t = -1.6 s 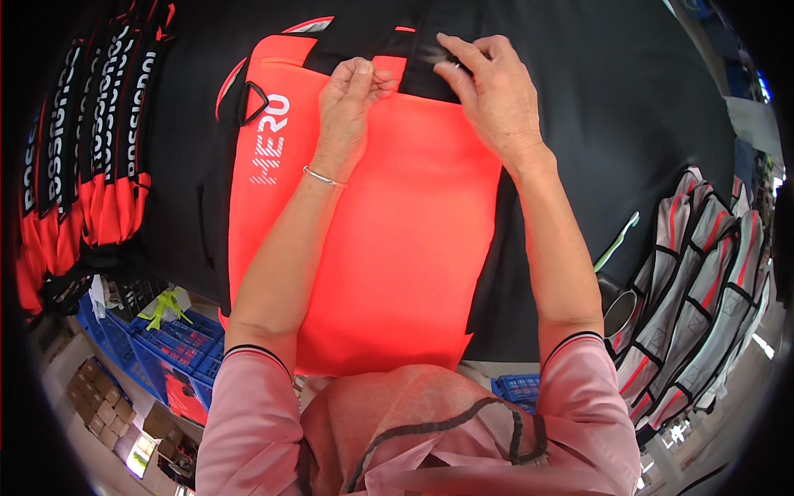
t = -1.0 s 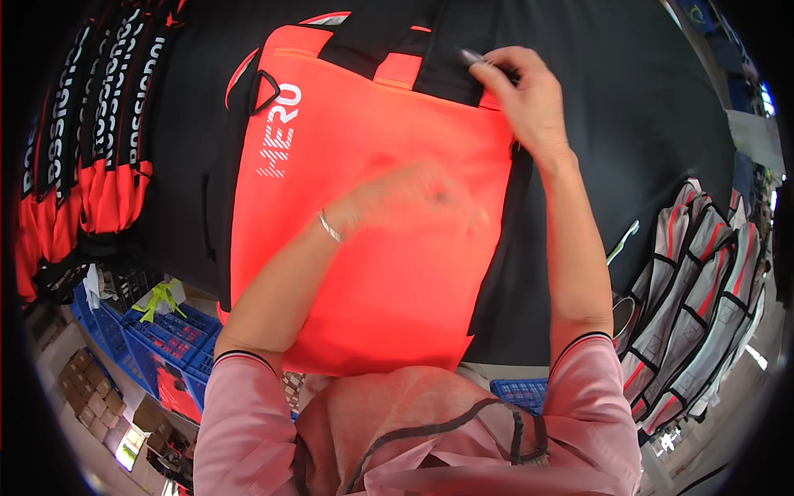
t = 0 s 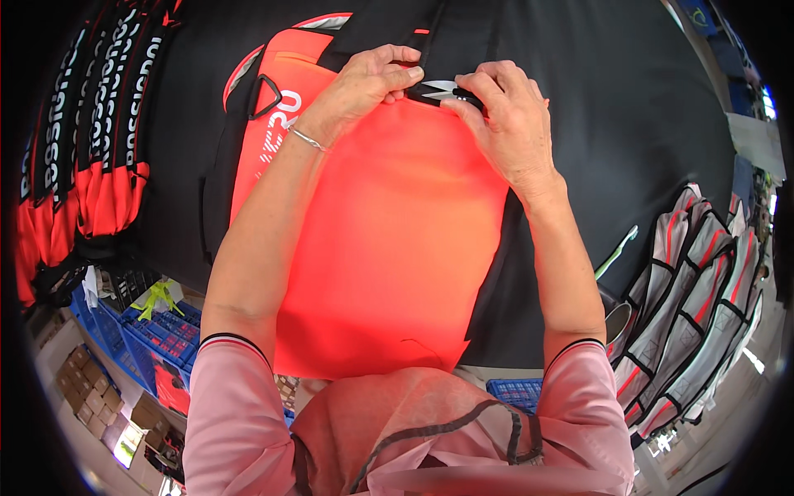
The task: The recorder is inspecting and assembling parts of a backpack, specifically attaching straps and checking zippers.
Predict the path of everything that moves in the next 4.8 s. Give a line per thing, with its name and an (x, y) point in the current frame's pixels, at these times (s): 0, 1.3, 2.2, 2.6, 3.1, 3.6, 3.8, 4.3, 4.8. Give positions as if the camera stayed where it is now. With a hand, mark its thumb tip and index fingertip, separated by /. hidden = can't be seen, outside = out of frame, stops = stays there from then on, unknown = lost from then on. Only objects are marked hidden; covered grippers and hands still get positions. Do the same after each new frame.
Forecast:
black-handled thread snips: (454, 91) (440, 84) (446, 89) (445, 87) (447, 88) (451, 87) (448, 88) (509, 59) (520, 126)
left hand: (424, 72)/(417, 63) (421, 72)/(422, 69) (424, 74)/(422, 70) (423, 72)/(422, 68) (423, 72)/(422, 68) (424, 70)/(422, 68) (424, 71)/(422, 70) (461, 155)/(451, 103) (465, 175)/(463, 147)
right hand: (453, 103)/(466, 86) (445, 88)/(456, 71) (451, 94)/(462, 83) (447, 97)/(458, 84) (450, 97)/(462, 85) (452, 94)/(467, 84) (449, 96)/(464, 85) (475, 65)/(501, 59) (485, 130)/(533, 101)

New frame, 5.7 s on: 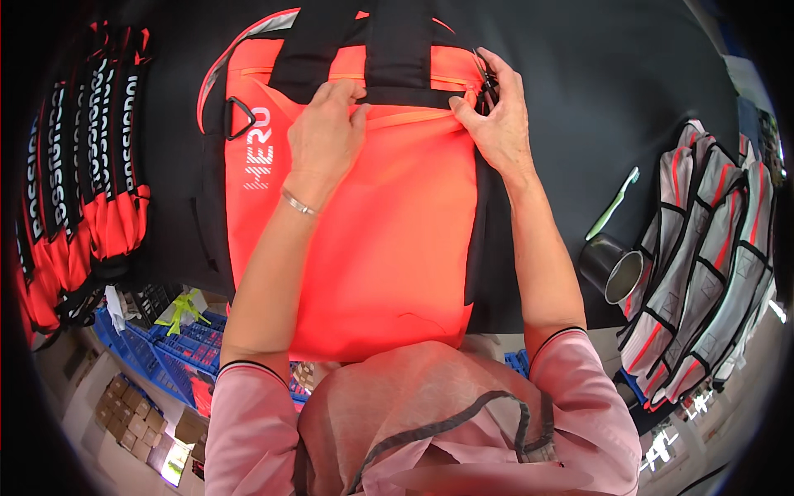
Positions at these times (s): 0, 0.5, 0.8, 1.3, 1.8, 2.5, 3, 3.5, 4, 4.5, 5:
neon red HERO backpack: (357, 196) (352, 194) (349, 194) (350, 196) (343, 190) (351, 200) (364, 239) (360, 243) stops
black-handled thread snips: (488, 84) (486, 82) (480, 63) (373, 86) (400, 29) (390, 92) (378, 196) (375, 202) (363, 131) (347, 136) (363, 120)
left hand: (362, 104)/(353, 95) (379, 90)/(372, 90) (353, 95)/(346, 95) (353, 91)/(346, 90) (449, 244)/(445, 239) (281, 123)/(278, 117) (312, 151)/(305, 146) (341, 148)/(337, 142) (327, 144)/(322, 140) (325, 142)/(322, 139) (300, 215)/(300, 220)
right hand: (454, 100)/(482, 53) (453, 101)/(481, 51) (439, 82)/(487, 30) (384, 79)/(386, 70) (386, 34)/(402, 14) (377, 70)/(386, 67) (366, 183)/(369, 173) (367, 183)/(370, 182) (356, 148)/(369, 121) (349, 139)/(363, 131) (349, 137)/(371, 101)

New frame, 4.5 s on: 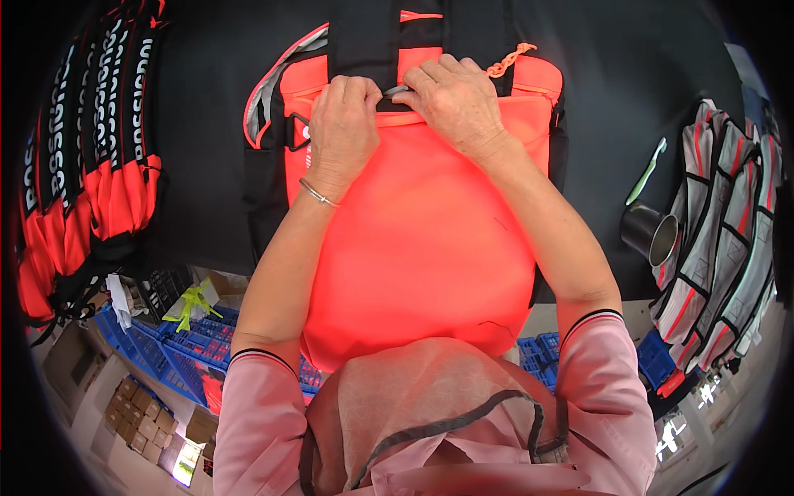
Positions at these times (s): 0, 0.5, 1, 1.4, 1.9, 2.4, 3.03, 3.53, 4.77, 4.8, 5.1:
neon red HERO backpack: (412, 202) (410, 201) (408, 200) (407, 198) (407, 200) (407, 198) (406, 199) (406, 194) (402, 188) stops
black-handled thread snips: (399, 91) (422, 72) (395, 139) (390, 148) (389, 145) (389, 142) (375, 78) (354, 92) (369, 74) (366, 74) (357, 72)
left hand: (373, 98)/(371, 93) (353, 168)/(353, 174) (312, 101)/(323, 90) (338, 102)/(339, 93) (333, 100)/(336, 94) (341, 102)/(338, 86) (333, 105)/(332, 98) (331, 104)/(330, 97) (325, 58)/(328, 81) (324, 57)/(330, 81) (323, 59)/(320, 87)
right hand: (400, 95)/(418, 85) (406, 89)/(430, 55) (398, 138)/(387, 116) (392, 145)/(385, 120) (392, 140)/(383, 117) (393, 140)/(384, 117) (369, 92)/(387, 68) (360, 99)/(373, 84) (365, 79)/(383, 64) (364, 82)/(381, 67) (354, 81)/(374, 67)

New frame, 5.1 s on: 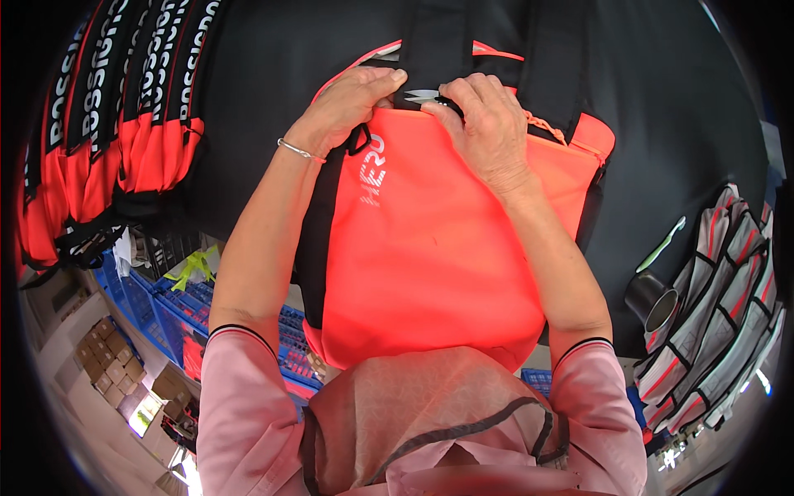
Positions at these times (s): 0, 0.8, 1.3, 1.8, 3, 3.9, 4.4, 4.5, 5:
neon red HERO backpack: (447, 217) (444, 217) (445, 218) (446, 223) (436, 214) (427, 222) (430, 224) (430, 221) (423, 220)
black-handled thread snips: (435, 98) (439, 95) (443, 103) (483, 70) (350, 88) (364, 192) (351, 226) (354, 222) (357, 206)
left hand: (403, 73)/(392, 99) (409, 69)/(400, 101) (408, 73)/(393, 104) (413, 108)/(414, 99) (349, 181)/(319, 168) (306, 187)/(308, 191) (301, 178)/(320, 184) (303, 182)/(320, 184) (301, 199)/(293, 184)
right hand: (430, 106)/(453, 98) (434, 105)/(456, 96) (439, 108)/(460, 101) (442, 78)/(473, 55) (332, 98)/(364, 104) (341, 194)/(343, 163) (347, 226)/(329, 208) (351, 225)/(331, 205) (343, 213)/(328, 193)

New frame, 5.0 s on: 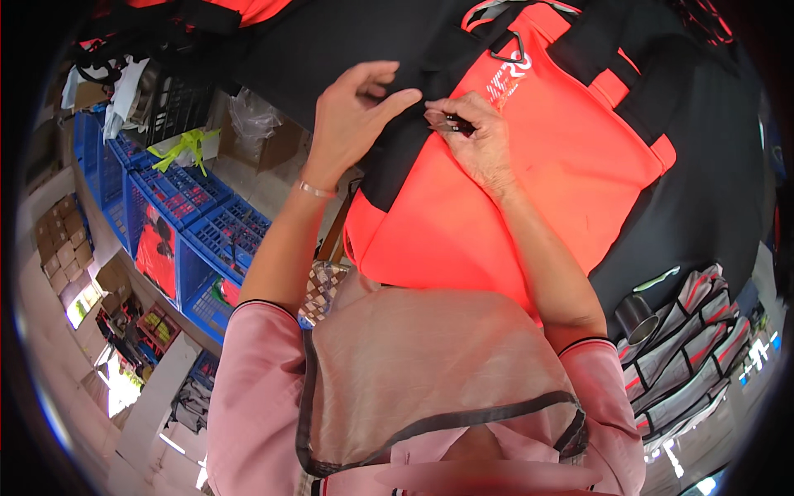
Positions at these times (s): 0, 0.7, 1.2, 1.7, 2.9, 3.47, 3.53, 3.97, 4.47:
neon red HERO backpack: (511, 161) (514, 165) (502, 164) (502, 163) (521, 154) (536, 172) (536, 164) (500, 142) (540, 152)
black-handled thread snips: (452, 122) (468, 111) (411, 93) (455, 102) (514, 155) (628, 188) (649, 192) (654, 213) (657, 213)
left hand: (407, 88)/(394, 73) (363, 79)/(379, 82) (390, 214)/(373, 175) (404, 204)/(367, 178) (398, 91)/(400, 89) (449, 70)/(433, 25) (436, 61)/(419, 19) (428, 18)/outside (615, 89)/(625, 65)
right hand: (431, 123)/(429, 96) (439, 108)/(437, 83) (393, 109)/(406, 118) (423, 115)/(442, 127) (501, 147)/(504, 142) (617, 166)/(610, 169) (642, 174)/(633, 176) (650, 202)/(652, 202) (656, 206)/(661, 207)

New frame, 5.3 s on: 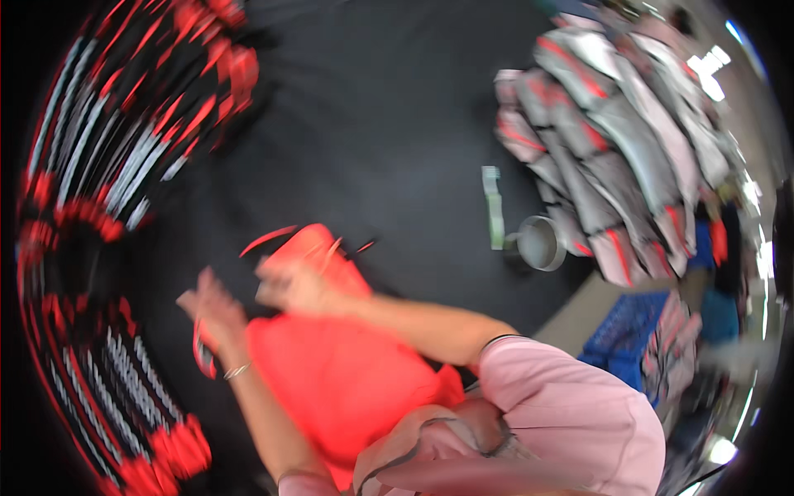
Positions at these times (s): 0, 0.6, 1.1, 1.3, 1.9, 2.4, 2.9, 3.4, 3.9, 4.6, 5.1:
neon red HERO backpack: (335, 360) (353, 377) (342, 385) (334, 376) (311, 386) (326, 378) (335, 369) (322, 385) (314, 400) (344, 382) (326, 378)
black-handled thread snips: (359, 257) (292, 315) (320, 351) (331, 355) (367, 368) (388, 358) hidden hidden hidden (343, 394) (368, 424)
left hand: (187, 291)/(212, 268) (297, 355)/(281, 325) (341, 402)/(325, 390) (348, 387)/(328, 373) (356, 382)/(348, 371) (360, 378)/(345, 362) (348, 378)/(339, 362) (352, 410)/(360, 399) (361, 422)/(355, 408) (332, 395)/(326, 383) (356, 389)/(346, 392)
right hand: (268, 294)/(269, 285) (281, 329)/(299, 312) (309, 376)/(319, 375) (338, 346)/(332, 347) (372, 374)/(374, 360) (374, 367)/(378, 360) (366, 355)/(370, 342) (365, 380)/(372, 366) (338, 392)/(334, 382) (352, 388)/(339, 385) (375, 414)/(361, 415)

